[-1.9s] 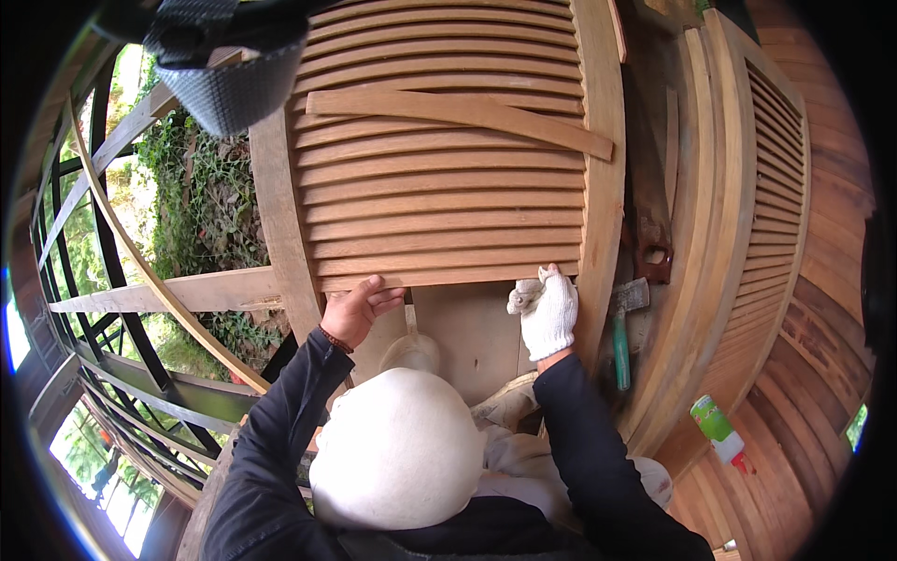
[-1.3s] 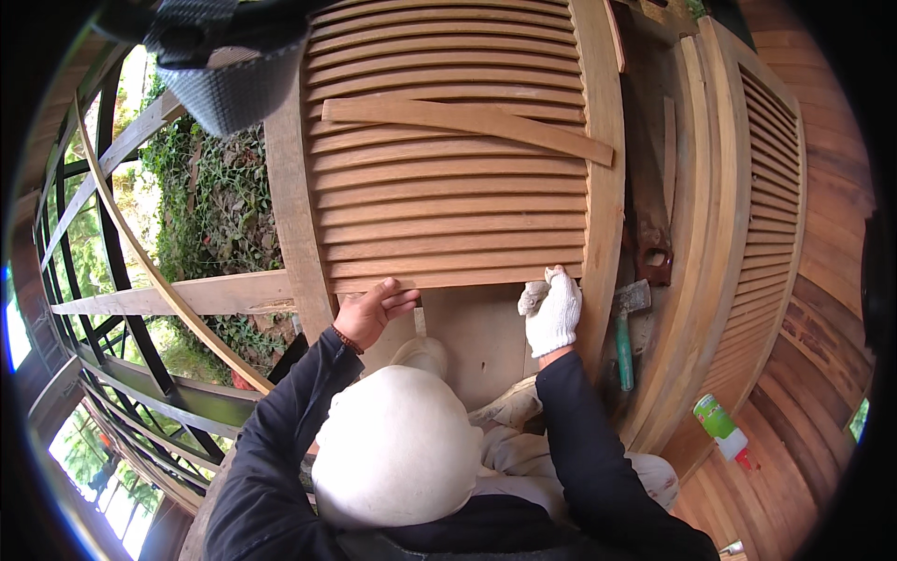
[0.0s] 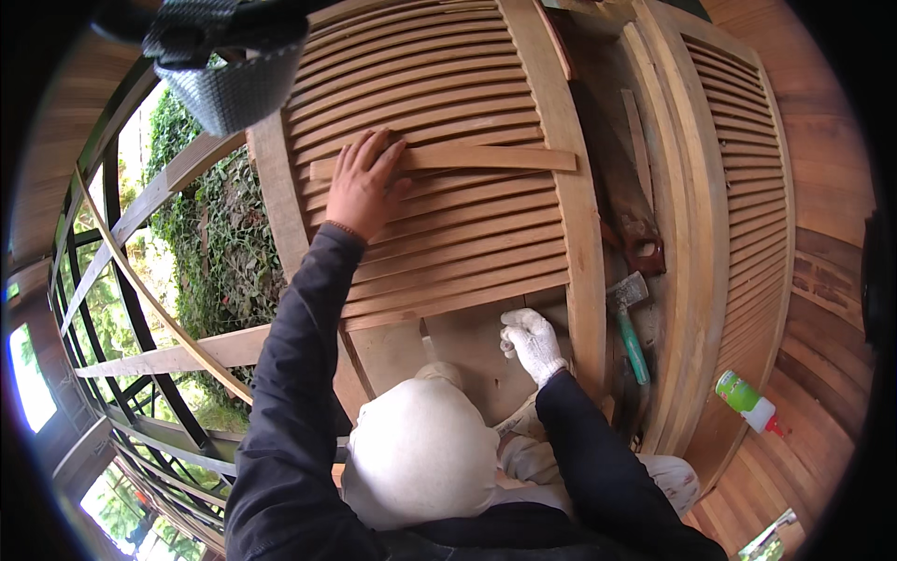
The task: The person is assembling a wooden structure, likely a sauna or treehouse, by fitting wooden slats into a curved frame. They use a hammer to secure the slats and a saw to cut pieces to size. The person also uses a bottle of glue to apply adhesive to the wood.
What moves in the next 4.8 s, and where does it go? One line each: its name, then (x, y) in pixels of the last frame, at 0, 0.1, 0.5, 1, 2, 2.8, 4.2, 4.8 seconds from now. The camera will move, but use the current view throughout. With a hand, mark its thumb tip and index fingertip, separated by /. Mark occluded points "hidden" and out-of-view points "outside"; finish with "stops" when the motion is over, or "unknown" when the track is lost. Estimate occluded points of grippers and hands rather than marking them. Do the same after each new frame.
wooden louver slat: (446, 157) (447, 170) (484, 325) (463, 323) (463, 323) (465, 321) (447, 320) (454, 319)
left hand: (398, 178)/(399, 145) (397, 187)/(396, 161) (444, 343)/(444, 315) (379, 332)/(390, 330) (385, 328)/(392, 329) (381, 329)/(385, 330) (372, 328)/(389, 332) (369, 333)/(387, 331)
right hand: (509, 330)/(504, 319) (505, 337)/(501, 324) (563, 308)/(547, 309) (534, 311)/(528, 321) (533, 304)/(526, 315) (526, 304)/(518, 311) (542, 292)/(537, 299) (537, 296)/(529, 309)

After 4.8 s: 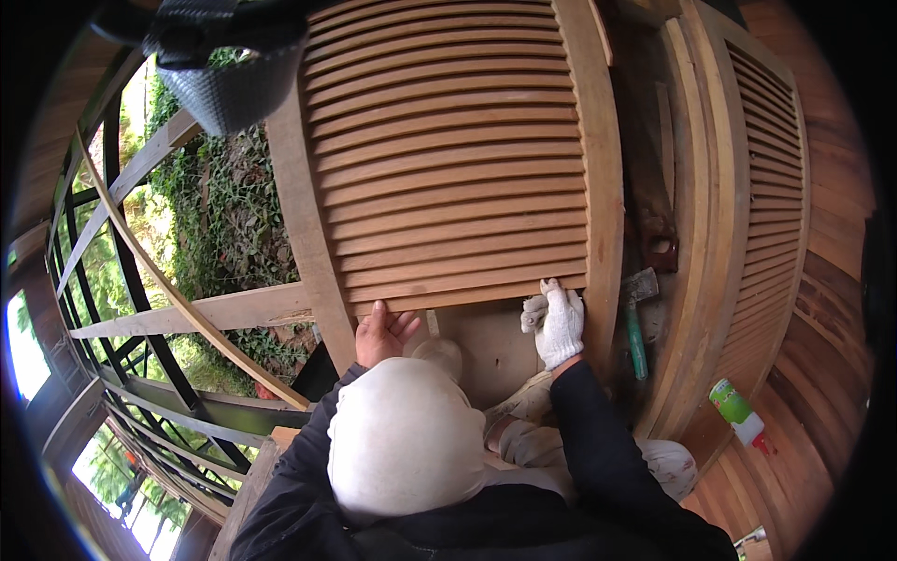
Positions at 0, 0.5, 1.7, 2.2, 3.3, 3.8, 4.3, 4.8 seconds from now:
wooden louver slat: (469, 296) (544, 340) stops
left hand: (374, 301)/(393, 299) (439, 294)/(440, 288) (463, 218)/(461, 176) (427, 220)/(421, 195) outside/(379, 532) (342, 545)/(362, 532) (357, 469)/(355, 445) (407, 459)/(403, 441)
right hand: (552, 277)/(541, 289) (577, 301)/(626, 274) (560, 292)/(600, 267) (581, 300)/(601, 283) (347, 544)/(343, 538) (343, 513)/(338, 505) (338, 519)/(328, 513) outside

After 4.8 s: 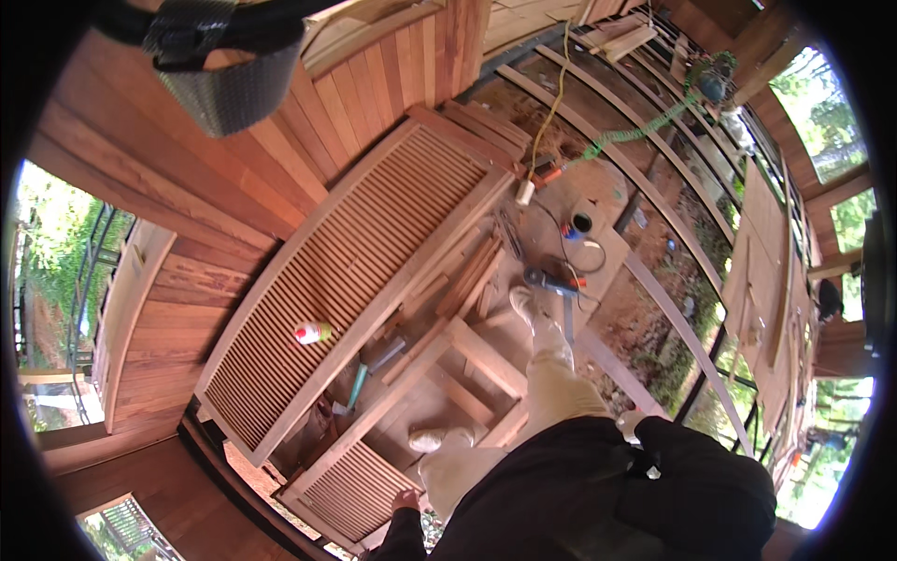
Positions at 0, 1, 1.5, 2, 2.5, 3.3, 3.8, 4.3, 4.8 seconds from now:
left hand: (417, 493)/(416, 492) (598, 404)/(595, 403) (624, 413)/(623, 408) (574, 418)/(572, 415) (502, 433)/(501, 450) (459, 354)/(460, 355) (455, 324)/(459, 334) (475, 354)/(480, 356) (487, 442)/(489, 467)
right hand: (614, 429)/(616, 428) (618, 239)/(616, 237) (579, 275)/(571, 270) (549, 292)/(544, 289) (471, 316)/(450, 312) (468, 317)/(473, 317) (470, 318)/(468, 319) stops

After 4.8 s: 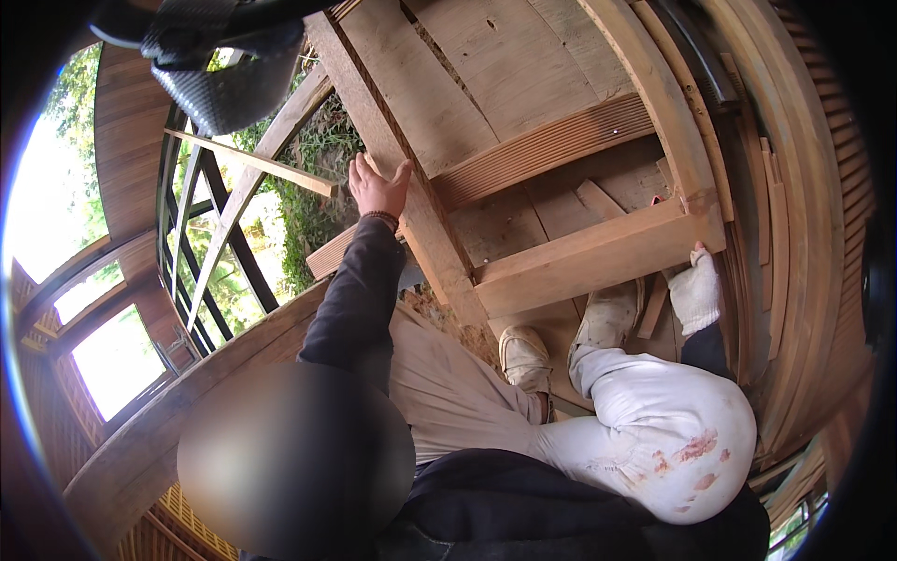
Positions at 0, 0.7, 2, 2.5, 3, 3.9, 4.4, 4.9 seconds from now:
wooden slat bundle: hidden hidden hidden (763, 252) (698, 183) (693, 153) outside (627, 11)
left hand: (408, 163)/(355, 153) (422, 171)/(369, 162) (409, 177)/(354, 163) (434, 174)/(376, 163) (405, 110)/(355, 114) (386, 73)/(336, 80) (377, 65)/(334, 77) (368, 63)/(327, 77)
right hand: (696, 244)/(692, 240) (607, 297)/(606, 263) (706, 301)/(721, 283) (767, 233)/(767, 240) (692, 150)/(698, 156) (686, 149)/(698, 164) outside outside/(595, 0)

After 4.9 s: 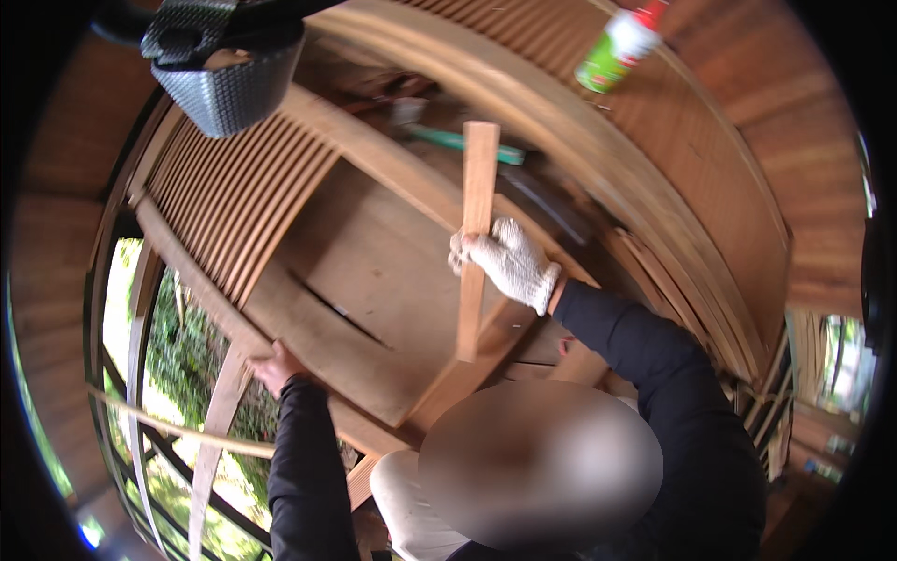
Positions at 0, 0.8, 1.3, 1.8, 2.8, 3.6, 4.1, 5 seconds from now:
wooden slat bundle: (476, 241) (454, 430) hidden hidden outside outside outside (457, 458)
left hand: (267, 341)/(236, 363) (446, 395)/(454, 398) (528, 440)/(507, 393) (634, 542)/(582, 439) unknown
right hand: (449, 241)/(448, 243) (645, 287)/(650, 274) (688, 303)/(692, 289) (618, 516)/(582, 488) (569, 555)/(545, 530) outside/(548, 543) (569, 553)/(547, 532) (507, 515)/(497, 512)

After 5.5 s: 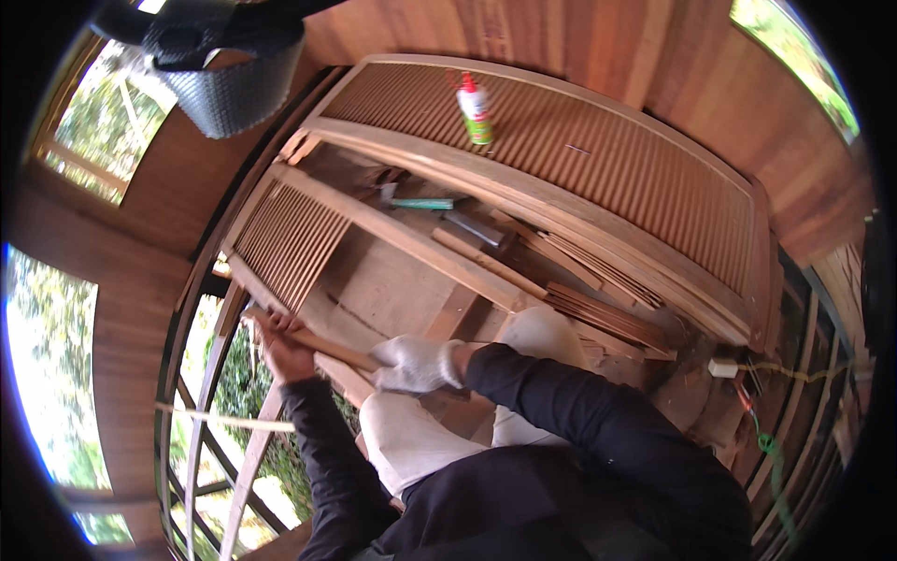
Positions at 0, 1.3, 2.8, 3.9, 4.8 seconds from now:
wooden slat bundle: (343, 353) (284, 439) (305, 390) (308, 389) (316, 395)
thin wooden slat: hidden (579, 310) (324, 333) (314, 383) (319, 389)
left hand: (247, 322)/(262, 311) (267, 414)/(275, 419) (259, 385)/(280, 373) (233, 384)/(253, 354) (252, 398)/(269, 363)
right hand: (371, 382)/(371, 379) (604, 330)/(606, 314) (333, 353)/(331, 340) (342, 398)/(336, 389) (361, 411)/(351, 396)

